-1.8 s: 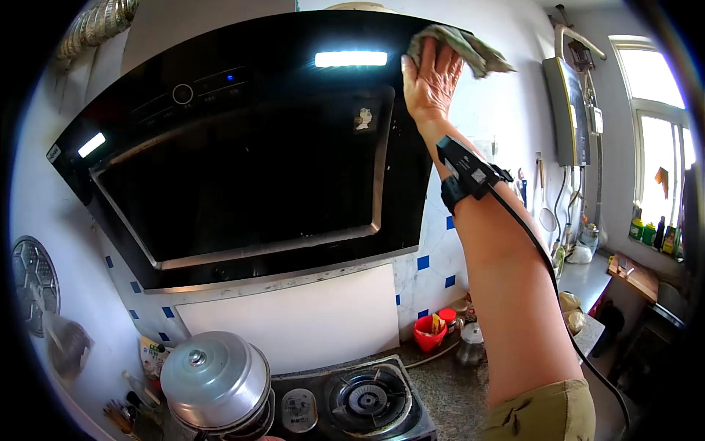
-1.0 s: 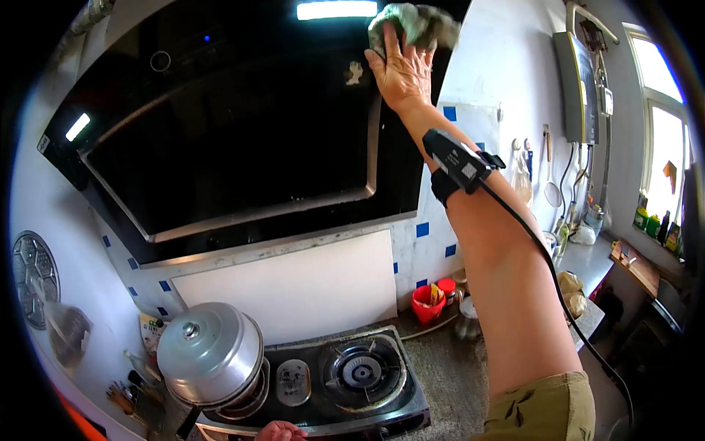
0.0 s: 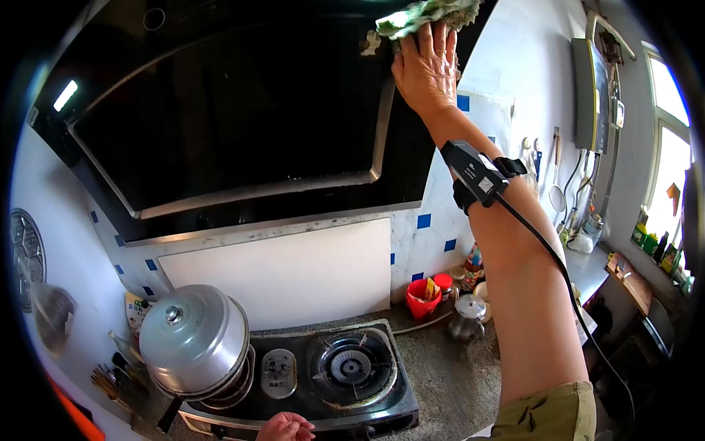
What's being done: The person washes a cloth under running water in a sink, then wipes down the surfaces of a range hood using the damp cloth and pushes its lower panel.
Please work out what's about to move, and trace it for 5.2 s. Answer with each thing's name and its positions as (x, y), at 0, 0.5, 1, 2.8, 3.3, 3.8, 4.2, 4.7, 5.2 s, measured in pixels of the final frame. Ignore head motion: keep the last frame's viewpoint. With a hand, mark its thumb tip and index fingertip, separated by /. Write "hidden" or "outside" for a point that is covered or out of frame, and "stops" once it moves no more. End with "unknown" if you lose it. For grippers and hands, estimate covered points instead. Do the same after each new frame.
green patterned cloth: (427, 15) (394, 172) (437, 116) hidden hidden (374, 51) (206, 80) (83, 145) (166, 150)
right hand: (398, 54)/(402, 31) (377, 188)/(381, 165) (407, 138)/(419, 110) unknown

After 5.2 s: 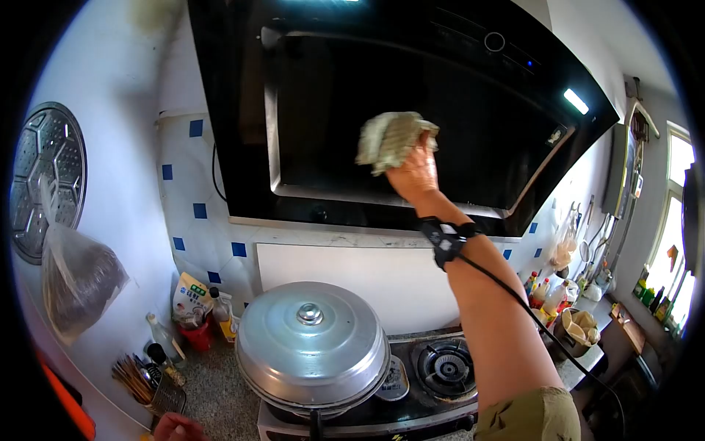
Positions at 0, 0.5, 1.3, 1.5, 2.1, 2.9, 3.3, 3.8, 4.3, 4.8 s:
green patterned cloth: (392, 138) (452, 130) (378, 156) (471, 161) (466, 149) (543, 171) (530, 190) (440, 204) (549, 162) (519, 217)
left hand: (179, 427)/(187, 421) (189, 433)/(196, 426) (207, 438)/(215, 432) (229, 434)/(238, 427) (278, 429)/(284, 422) (347, 417)/(350, 411) (349, 418)/(354, 413) (320, 431)/(323, 426) (326, 414)/(328, 411) (321, 419)/(324, 415)
right hand: (386, 155)/(388, 128) (395, 120)/(429, 101) (376, 174)/(376, 150) (447, 170)/(458, 147) (428, 160)/(442, 136) (520, 173)/(538, 156) (495, 184)/(515, 170) (412, 219)/(423, 194) (523, 168)/(532, 154) (501, 214)/(508, 209)

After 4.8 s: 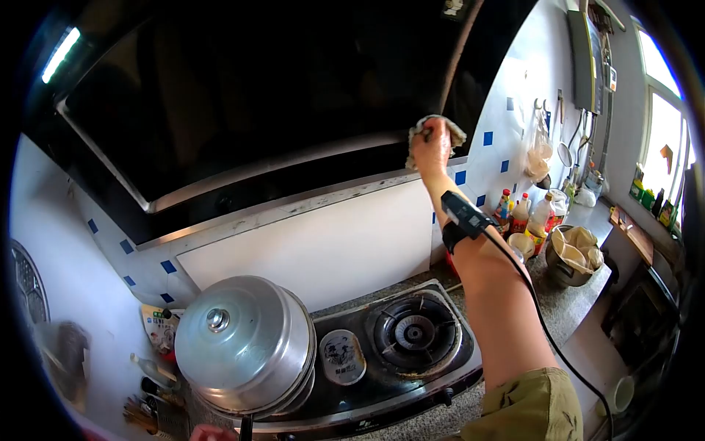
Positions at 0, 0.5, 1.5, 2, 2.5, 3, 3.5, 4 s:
green patterned cloth: (446, 132) (296, 157) (190, 202) (205, 134) (264, 7) outside hidden hidden
left hand: (210, 436)/(219, 431) outside outside unknown
right hand: (418, 135)/(425, 125) (297, 135)/(303, 128) (187, 188)/(186, 181) unknown

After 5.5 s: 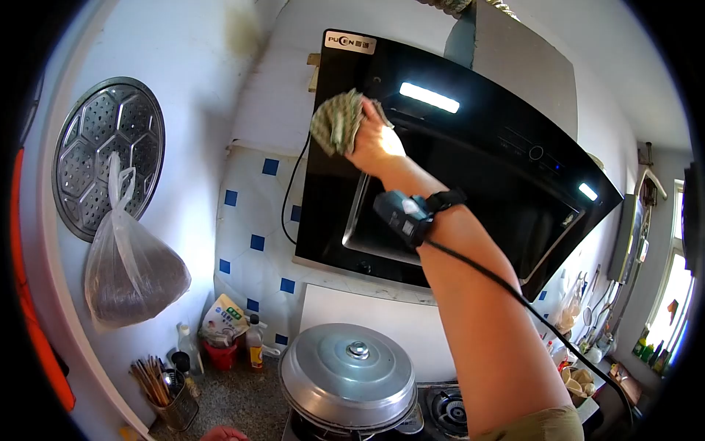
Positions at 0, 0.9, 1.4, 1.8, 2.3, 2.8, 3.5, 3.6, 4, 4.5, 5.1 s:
green patterned cloth: (339, 121) (342, 110) (495, 154) (396, 122) (316, 189) (306, 269) (391, 281) (408, 286) (351, 271) (357, 148) (343, 270)
left hand: (237, 440)/(244, 435) (244, 437)/(252, 437) (248, 440)/(258, 439) (234, 440)/(243, 440) (231, 438)/(237, 437) outside/(257, 439) (271, 440)/(278, 439) outside/(284, 440) outside (267, 440)/(272, 439) outside
right hand: (340, 138)/(331, 113) (347, 131)/(345, 107) (454, 159)/(472, 132) (363, 137)/(376, 105) (313, 209)/(309, 187) (317, 280)/(306, 266) (398, 291)/(391, 279) (410, 292)/(402, 281) (359, 281)/(349, 266) (341, 195)/(344, 168) (340, 284)/(334, 266)

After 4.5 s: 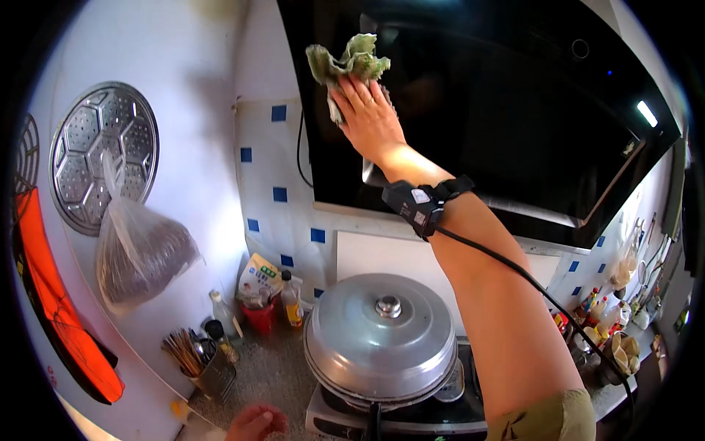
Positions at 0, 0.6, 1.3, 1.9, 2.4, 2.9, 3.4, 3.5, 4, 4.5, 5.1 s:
green patterned cloth: (348, 64) (365, 213) (413, 19) (578, 82) (636, 133) (636, 151) (593, 218) (584, 222) (594, 231) (552, 225) (475, 207)
left hand: (269, 414)/(277, 413) (266, 423)/(274, 422) (283, 426)/(291, 423) (318, 419)/(326, 416) (357, 414)/(361, 407) (377, 419)/(380, 412) (360, 427)/(365, 420) (360, 428)/(364, 420) (363, 416)/(366, 409) (329, 423)/(332, 419) (538, 251)/(538, 226)
right hand: (342, 122)/(337, 90) (362, 229)/(354, 208) (408, 33)/(416, 33) (576, 90)/(578, 97) (630, 130)/(628, 131) (635, 148)/(627, 145) (595, 212)/(589, 207) (587, 217)/(583, 213) (585, 236)/(592, 223) (529, 230)/(536, 213) (468, 224)/(466, 202)

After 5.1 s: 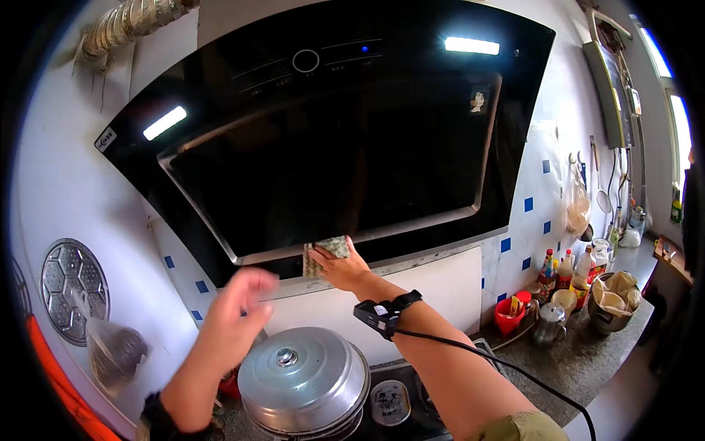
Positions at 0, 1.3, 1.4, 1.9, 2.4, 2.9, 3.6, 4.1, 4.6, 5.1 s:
green patterned cloth: (325, 252) (401, 236) (400, 236) (402, 235) (402, 235) (402, 235) (398, 237) (330, 251) (244, 266) (293, 260)
left hand: (269, 310)/(269, 287) (378, 143)/(377, 114) (379, 144)/(378, 117) (380, 138)/(377, 113) (385, 131)/(381, 103) (386, 124)/(380, 98) (322, 199)/(319, 178) (207, 282)/(201, 268) (171, 332)/(166, 320) (203, 349)/(199, 334)
right hand: (323, 270)/(314, 251) (397, 254)/(386, 235) stops

